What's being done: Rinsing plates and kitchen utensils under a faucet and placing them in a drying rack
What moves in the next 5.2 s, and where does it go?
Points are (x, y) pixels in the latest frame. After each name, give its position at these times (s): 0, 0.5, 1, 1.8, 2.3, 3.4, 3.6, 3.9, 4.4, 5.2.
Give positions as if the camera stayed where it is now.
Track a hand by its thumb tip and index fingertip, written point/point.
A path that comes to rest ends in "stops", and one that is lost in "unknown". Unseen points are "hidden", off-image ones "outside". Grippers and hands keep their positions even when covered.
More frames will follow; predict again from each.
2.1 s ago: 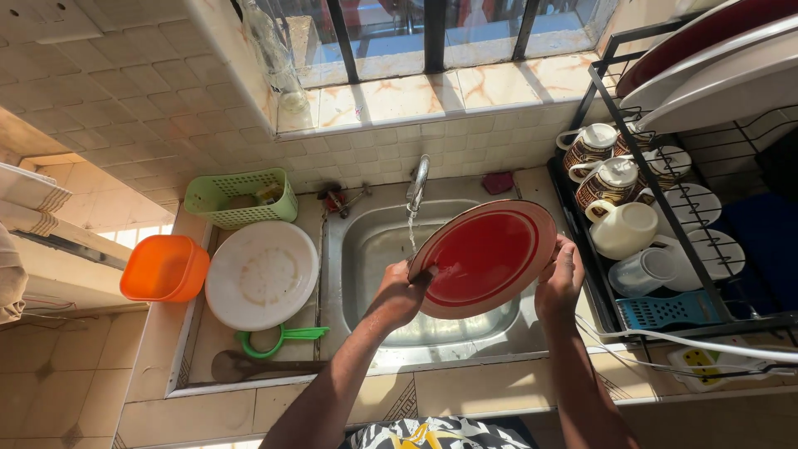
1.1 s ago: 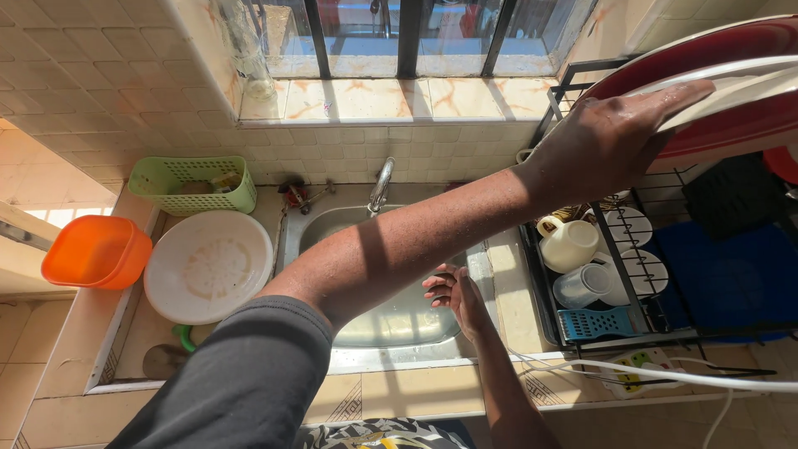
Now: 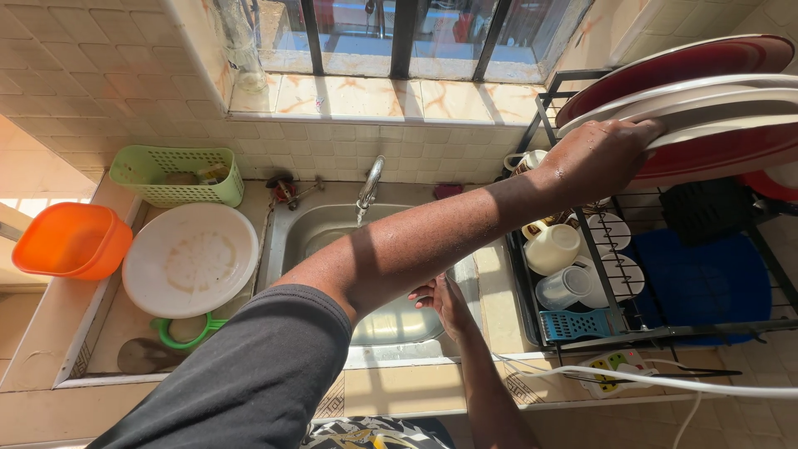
red plate with cream rim: (717, 150) (598, 183) (598, 183) (598, 183) (598, 183) (598, 183) (598, 183) (598, 183) hidden hidden
white deep plate: (191, 259) (191, 259) (191, 259) (285, 257) (362, 272) (373, 273) (362, 268) (359, 260) (363, 267) (361, 257)
left hand: (629, 143)/(655, 140) (421, 253)/(425, 249) (178, 309)/(158, 298) (208, 292)/(197, 283) (318, 260)/(313, 261) (320, 276)/(326, 269) (309, 272)/(314, 259) (308, 274)/(309, 257) (319, 268)/(322, 258) (323, 281)/(316, 254)
right hand: (441, 273)/(416, 279) (412, 294)/(409, 293) (261, 268)/(270, 253) (342, 262)/(346, 257) (411, 275)/(416, 272) (422, 268)/(425, 272) (412, 272)/(416, 276) (415, 266)/(413, 259) (419, 270)/(419, 267) (378, 276)/(372, 256)

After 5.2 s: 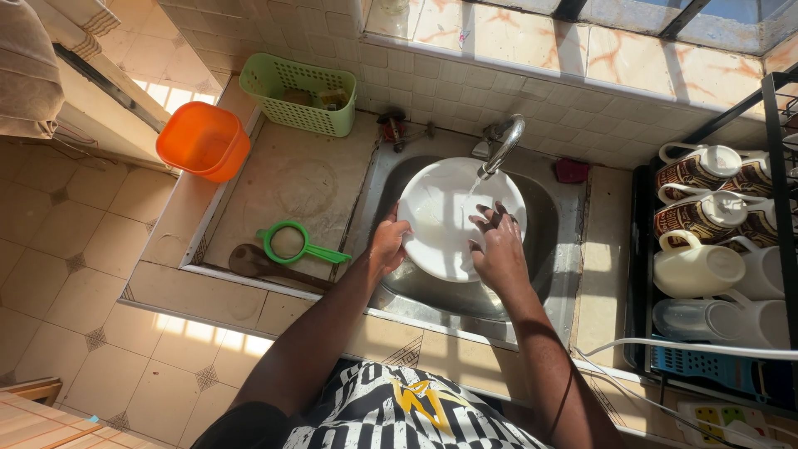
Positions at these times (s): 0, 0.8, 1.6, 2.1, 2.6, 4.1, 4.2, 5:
white deep plate: (459, 220) (452, 206) (449, 215) (458, 210) (456, 202) (465, 248) (469, 245) (459, 242)
left hand: (411, 233)/(407, 202) (402, 198)/(413, 209) (404, 201)/(415, 212) (396, 197)/(422, 213) (408, 207)/(421, 211) (413, 216)/(417, 239) (414, 219)/(419, 233) (414, 205)/(438, 208)
right hand: (473, 245)/(472, 223) (407, 270)/(415, 240) (432, 234)/(464, 215) (407, 223)/(415, 186) (407, 275)/(405, 242) (509, 254)/(514, 202) (513, 252)/(516, 204) (461, 280)/(425, 260)

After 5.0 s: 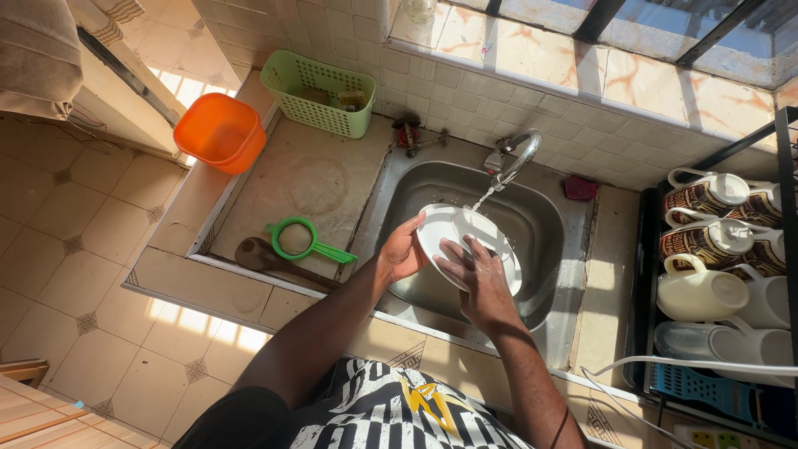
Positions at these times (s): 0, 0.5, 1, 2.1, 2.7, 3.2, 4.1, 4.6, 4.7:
white deep plate: (469, 249) (478, 246) (476, 251) (466, 242) (487, 236) (472, 234) (465, 230) (467, 238) (472, 240)
left hand: (426, 210)/(449, 215) (429, 210)/(450, 222) (429, 215)/(449, 228) (421, 210)/(441, 222) (447, 227)/(427, 217) (422, 209)/(425, 216) (415, 200)/(440, 213) (421, 202)/(445, 224) (425, 206)/(445, 228)
right hand: (469, 287)/(435, 265) (434, 254)/(434, 227) (452, 214)/(462, 200) (492, 207)/(515, 206) (542, 223)/(531, 225) (528, 211)/(515, 217) (455, 193)/(470, 174) (433, 224)/(440, 200) (437, 212)/(460, 189)

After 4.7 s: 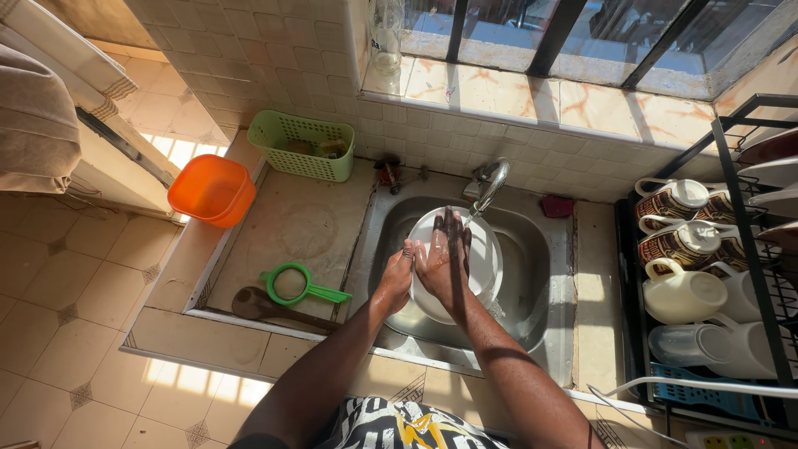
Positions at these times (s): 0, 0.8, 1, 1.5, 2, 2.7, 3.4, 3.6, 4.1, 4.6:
white deep plate: (455, 264) (446, 280) (442, 268) (441, 280) (444, 260) (440, 263) (451, 266) (454, 259) (439, 241) (461, 259)
left hand: (408, 237)/(429, 256) (418, 249)/(424, 259) (414, 247)/(425, 255) (417, 252)/(423, 262) (416, 247)/(422, 263) (394, 234)/(406, 250) (400, 250)/(404, 257) (400, 253)/(405, 256) (392, 230)/(401, 230) (411, 243)/(414, 244)
right hand: (421, 241)/(440, 218) (434, 237)/(428, 240) (464, 220)/(463, 227) (423, 238)/(425, 244) (460, 222)/(461, 218) (474, 225)/(473, 229) (494, 232)/(483, 231) (497, 226)/(487, 224) (492, 231)/(487, 231) (510, 251)/(507, 254)

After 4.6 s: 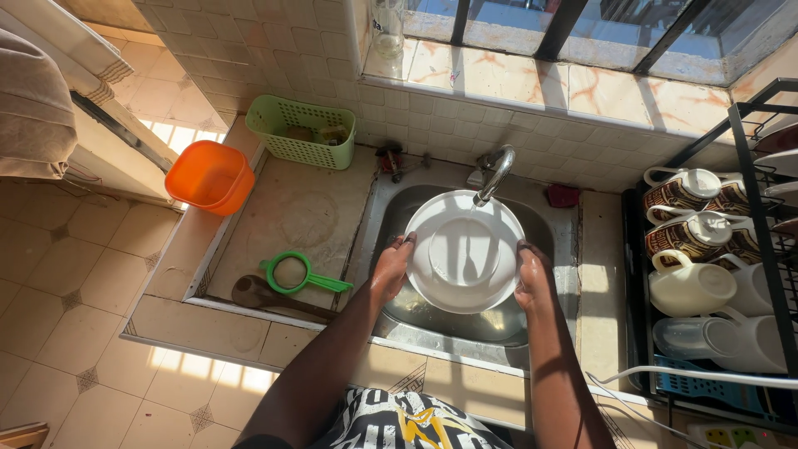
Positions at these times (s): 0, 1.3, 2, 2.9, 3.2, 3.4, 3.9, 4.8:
white deep plate: (464, 251) (485, 271) (452, 256) (477, 255) (476, 267) (488, 268) (528, 269) outside
left hand: (413, 234)/(417, 235) (421, 238)/(438, 245) (407, 230)/(414, 225) (423, 261)/(425, 249) (435, 261)/(432, 234) (460, 270)/(460, 250) (489, 290)/(485, 280) outside
right hand: (514, 242)/(511, 246) (553, 248)/(537, 259) (490, 270)/(510, 252) (541, 238)/(540, 237) (529, 275)/(532, 275) (520, 284)/(525, 281) (534, 273)/(534, 268) (549, 294)/(542, 288)

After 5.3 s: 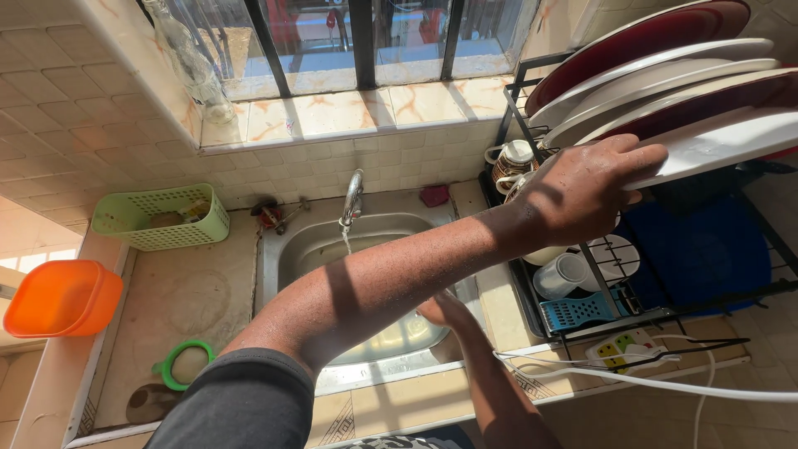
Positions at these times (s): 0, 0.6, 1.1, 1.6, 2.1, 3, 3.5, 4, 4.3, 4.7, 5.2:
white deep plate: (713, 145) (724, 131) (727, 124) (713, 128) (708, 122) (639, 160) hidden hidden hidden hidden hidden
small green strainer: (188, 364) (188, 364) (188, 364) (188, 364) (188, 364) (188, 364) (188, 364) (183, 371) (238, 329) (341, 268) (357, 284)
left hand: (634, 196)/(654, 171) (641, 184)/(665, 150) (649, 164)/(663, 135) (628, 168)/(631, 154) (643, 157)/(655, 130) (408, 286)/(410, 273) (152, 419)/(150, 412) (169, 422)/(160, 418) (204, 388)/(198, 380) (327, 274)/(320, 274) (361, 276)/(355, 265)
right hand: (465, 310)/(460, 306) (460, 327)/(455, 321) (453, 329)/(450, 323) (447, 329)/(444, 322) (443, 331)/(441, 323) (405, 318)/(403, 310) (322, 332)/(320, 324) (230, 376)/(210, 356) (273, 349)/(266, 324) (355, 299)/(353, 287) (359, 272)/(361, 285)

